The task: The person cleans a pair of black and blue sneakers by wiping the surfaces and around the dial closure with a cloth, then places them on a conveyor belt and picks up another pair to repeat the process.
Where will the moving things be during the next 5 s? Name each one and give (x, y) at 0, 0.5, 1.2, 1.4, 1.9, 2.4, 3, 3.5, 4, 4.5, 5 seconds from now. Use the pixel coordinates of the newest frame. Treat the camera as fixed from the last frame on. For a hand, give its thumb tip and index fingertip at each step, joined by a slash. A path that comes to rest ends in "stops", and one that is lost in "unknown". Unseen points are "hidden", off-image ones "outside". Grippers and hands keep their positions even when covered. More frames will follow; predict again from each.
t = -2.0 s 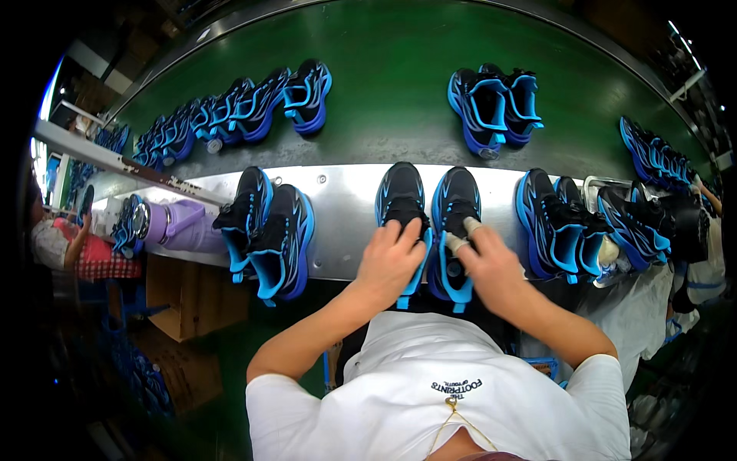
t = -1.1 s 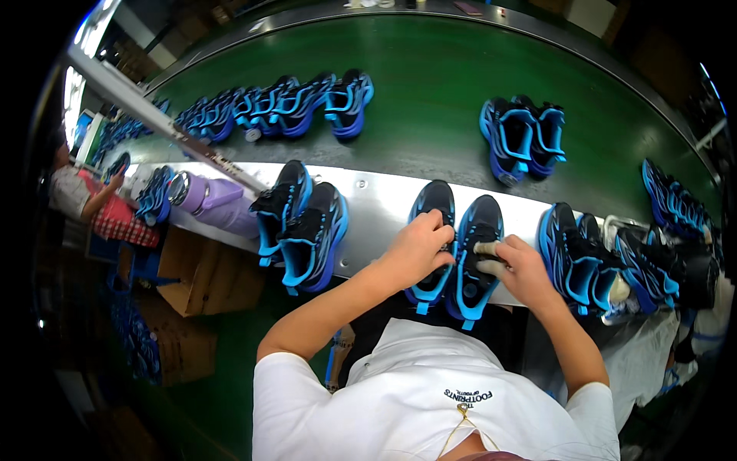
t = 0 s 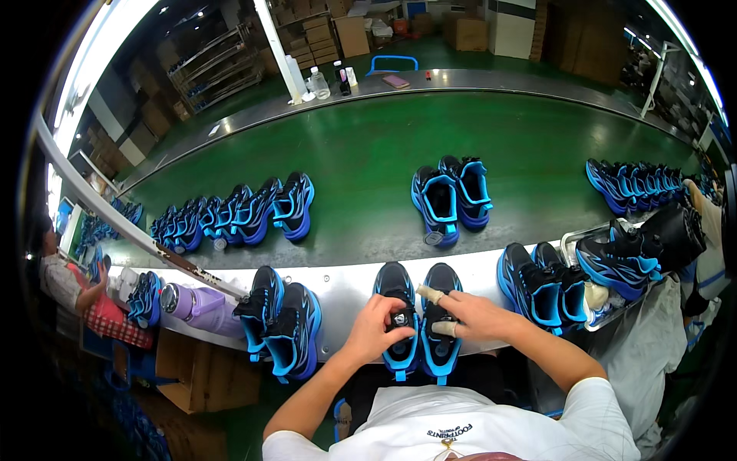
left hand: (406, 326)/(405, 308) (437, 353)/(443, 348) (446, 343)/(457, 342) (449, 345)/(460, 346) (448, 344)/(460, 345) (449, 343)/(461, 344) (404, 326)/(404, 310) (402, 331)/(406, 312) (403, 337)/(410, 311) (405, 337)/(401, 320) (396, 330)/(404, 314)
right hand: (435, 328)/(422, 300) (433, 321)/(420, 290) (440, 338)/(418, 306) (441, 340)/(417, 311) (442, 336)/(419, 314) (446, 337)/(419, 311) (403, 277)/(403, 246) (369, 283)/(367, 262) (373, 281)/(369, 262) stops

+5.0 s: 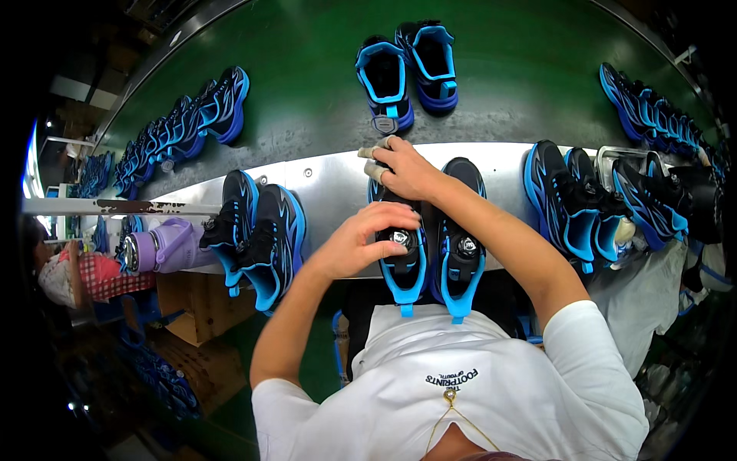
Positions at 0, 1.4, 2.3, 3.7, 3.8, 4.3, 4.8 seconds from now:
black and blue sneaker: (400, 230) (397, 232) (491, 86) (457, 91) stops
black and blue sneaker: (462, 236) (462, 236) (526, 103) (535, 108) stops
black and blue sneaker: (383, 84) (383, 84) (383, 84) (391, 257) (390, 263) (391, 280) (379, 230)
black and blue sneaker: (430, 66) (430, 66) (430, 66) (462, 271) (455, 279) (443, 295) (447, 285)
left hand: (400, 245)/(411, 222) (392, 255)/(376, 243) (458, 95)/(437, 74) (380, 260)/(403, 237) (377, 268)/(404, 246) (399, 291)/(412, 277) (390, 224)/(405, 204)
right hand: (373, 169)/(364, 148) (414, 253)/(391, 220) (547, 88)/(547, 80) (472, 226)/(459, 207) (469, 241)/(452, 227) (464, 264)/(444, 249) (454, 241)/(424, 221)

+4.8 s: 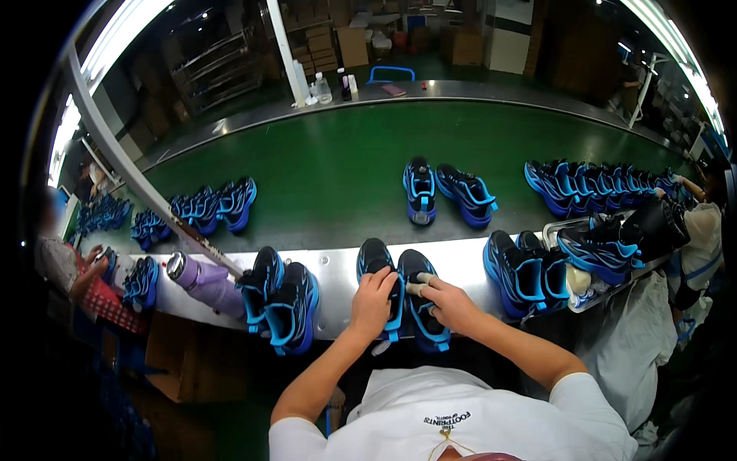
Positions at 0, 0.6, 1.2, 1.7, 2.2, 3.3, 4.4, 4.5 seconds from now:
black and blue sneaker: (379, 288) (385, 284) (388, 284) (383, 279) stops
left hand: (386, 293)/(397, 276) (387, 293)/(397, 276) (405, 300)/(403, 294) (397, 282)/(396, 267) (416, 315)/(419, 318) (432, 322)/(443, 324) stops
right hand: (433, 304)/(410, 287) (426, 308)/(413, 292) (421, 318)/(416, 309) (419, 322)/(412, 303) (428, 312)/(422, 301) (423, 312)/(399, 288) (423, 316)/(398, 292) (423, 317)/(397, 293)

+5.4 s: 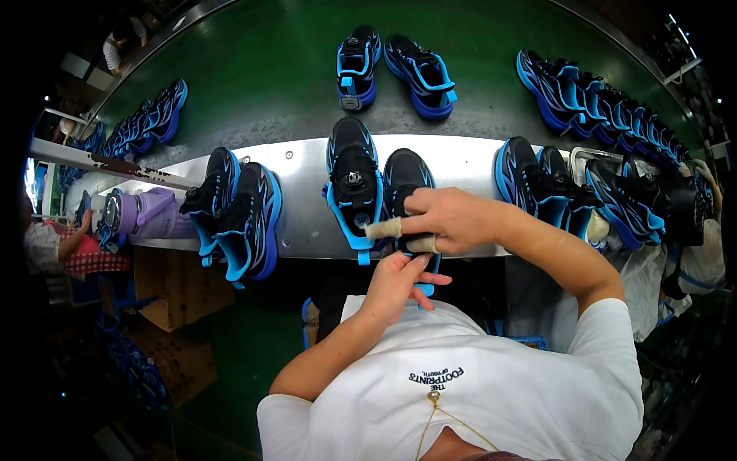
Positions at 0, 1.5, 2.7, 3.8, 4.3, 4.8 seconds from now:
black and blue sneaker: (354, 184) (362, 194) (374, 222) stops
black and blue sneaker: (410, 214) (475, 201) (466, 192) stops
left hand: (425, 251)/(437, 255) (365, 193)/(374, 183) (382, 235)/(390, 208) (380, 244)/(394, 218) (377, 242)/(387, 223) (378, 244)/(388, 225)
right hand: (416, 245)/(376, 223) (507, 213)/(486, 170) (358, 161)/(357, 154) stops

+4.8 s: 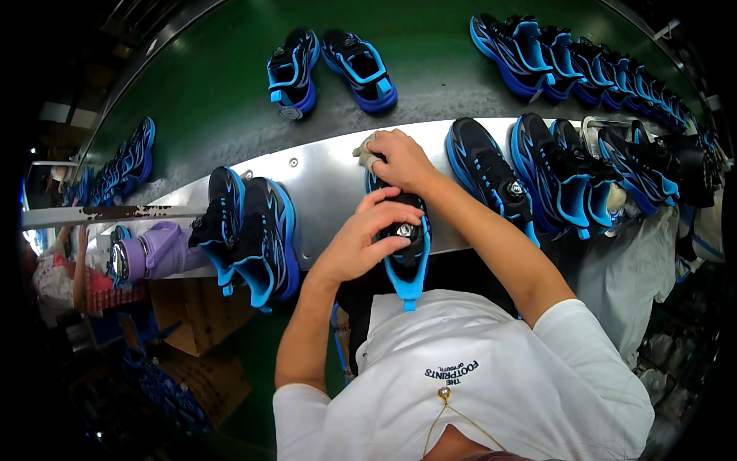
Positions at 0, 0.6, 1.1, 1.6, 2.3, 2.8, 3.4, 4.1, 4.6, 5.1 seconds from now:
black and blue sneaker: (401, 224) (402, 224) (399, 219) (403, 82) (247, 91) stops
black and blue sneaker: (491, 179) (491, 179) (491, 179) (453, 79) (286, 67) stops
black and blue sneaker: (509, 56) (509, 56) (509, 56) (509, 56) (475, 37) (428, 83) (384, 221) (380, 217) (385, 223) (381, 225)
black and blue sneaker: (552, 63) (552, 63) (552, 63) (552, 63) (525, 42) (502, 73) (445, 216) (445, 213) (441, 219) (440, 220)
left hand: (406, 246)/(414, 224) (413, 242)/(416, 221) (401, 259)/(381, 204) (401, 100)/(378, 79) (488, 65)/(488, 53) (435, 104)/(424, 100) (374, 236)/(367, 208) (390, 247)/(402, 222) (401, 229)/(394, 213) (399, 235)/(397, 218)
right hand: (370, 161)/(366, 155) (371, 151)/(366, 148) (468, 144)/(460, 117) (470, 65)/(475, 65) (526, 45)/(531, 46) (496, 100)/(497, 92) (468, 232)/(455, 195) (461, 246)/(437, 218) (444, 232)/(435, 221) (443, 238)/(433, 219)

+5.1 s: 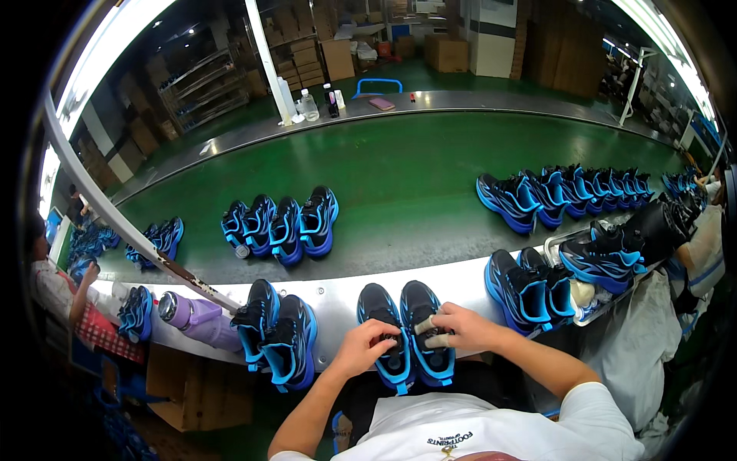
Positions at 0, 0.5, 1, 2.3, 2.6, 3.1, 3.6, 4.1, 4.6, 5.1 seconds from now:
left hand: (397, 344)/(396, 332) (397, 342)/(397, 326) (415, 355)/(418, 346) (439, 351)/(447, 359) (439, 352)/(448, 357) (438, 352)/(447, 357) (439, 353)/(451, 356) (392, 340)/(391, 322) (396, 346)/(394, 319) (397, 345)/(394, 320)
right hand: (430, 343)/(422, 331) (431, 342)/(420, 327) (432, 344)/(426, 331) (430, 310)/(420, 286) (424, 347)/(398, 326) (424, 345)/(398, 329) (429, 334)/(410, 309) (433, 287)/(428, 267) (365, 298)/(360, 278) (366, 298)/(360, 280)

